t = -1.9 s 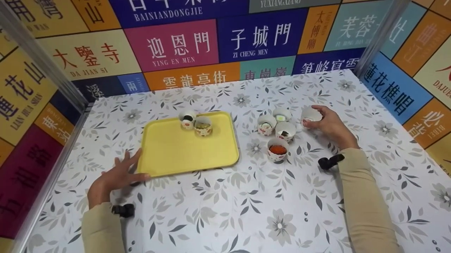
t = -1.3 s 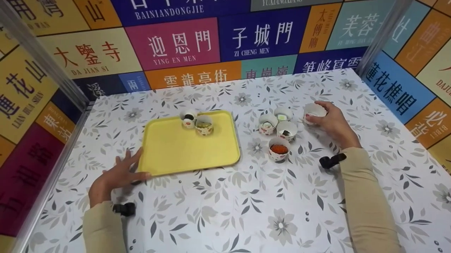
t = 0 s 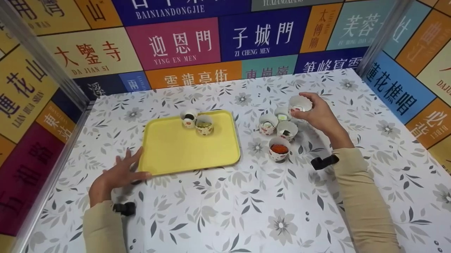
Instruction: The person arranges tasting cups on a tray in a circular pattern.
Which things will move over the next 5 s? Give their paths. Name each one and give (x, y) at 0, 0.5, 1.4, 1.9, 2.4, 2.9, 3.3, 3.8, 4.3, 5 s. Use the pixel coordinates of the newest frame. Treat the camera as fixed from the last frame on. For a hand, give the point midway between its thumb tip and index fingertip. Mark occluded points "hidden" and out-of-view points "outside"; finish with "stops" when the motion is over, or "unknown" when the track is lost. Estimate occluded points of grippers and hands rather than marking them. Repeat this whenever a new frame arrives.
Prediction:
paper cup with white contents: (300, 106) (290, 109) (266, 119) (248, 128) (233, 134) (221, 138) (215, 139) (211, 138) stops
right hand: (299, 100) (289, 103) (266, 114) (248, 123) (233, 130) (223, 135) (217, 136) (216, 136) (215, 134) (218, 132)

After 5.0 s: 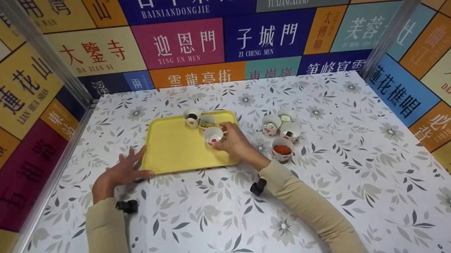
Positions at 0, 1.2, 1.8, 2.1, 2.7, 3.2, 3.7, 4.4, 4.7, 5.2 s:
right hand: (221, 132) (255, 129) (281, 114) (291, 106) (299, 111) (300, 121) (298, 127) (296, 128) (295, 128) (297, 124)

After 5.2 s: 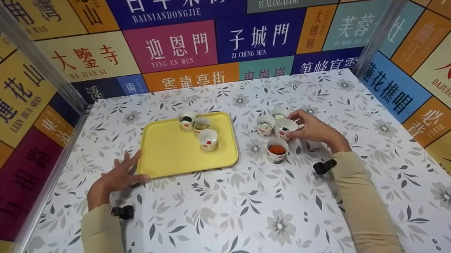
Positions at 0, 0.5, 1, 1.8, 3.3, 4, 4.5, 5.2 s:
paper cup with dark green pieces: (285, 129) (284, 124) (274, 125) (256, 134) (215, 154) (203, 155) (200, 154) (198, 153)
right hand: (291, 124) (288, 119) (279, 121) (260, 129) (219, 149) (207, 151) (206, 148) (209, 146)

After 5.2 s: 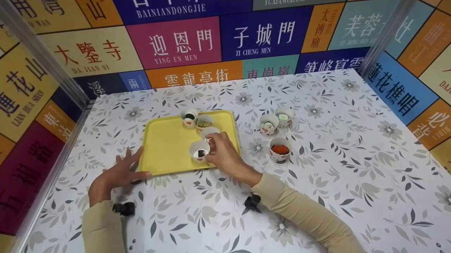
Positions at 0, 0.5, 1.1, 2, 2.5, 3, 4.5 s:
right hand: (212, 144) (211, 142) (219, 141) (258, 129) (276, 132) (285, 135) (281, 148)

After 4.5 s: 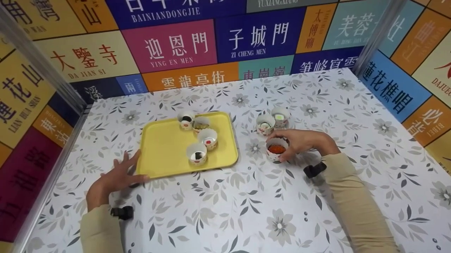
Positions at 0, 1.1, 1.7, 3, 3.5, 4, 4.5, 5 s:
paper cup with red powder: (277, 149) (275, 145) (266, 146) (252, 140) (242, 143) (228, 148) (215, 148) (202, 148)
right hand: (277, 148) (275, 143) (268, 142) (255, 137) (244, 140) (229, 145) (217, 145) (204, 145)

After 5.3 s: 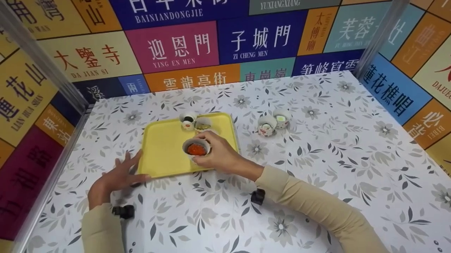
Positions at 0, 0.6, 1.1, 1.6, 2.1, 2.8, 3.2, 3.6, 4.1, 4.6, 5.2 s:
paper cup with red powder: (196, 149) (185, 142) (178, 141) (173, 141) (177, 146) (178, 148) stops
right hand: (198, 146) (186, 139) (180, 137) (175, 137) (179, 142) (182, 143) (180, 140) (187, 127) (214, 115) (242, 107) (267, 100)

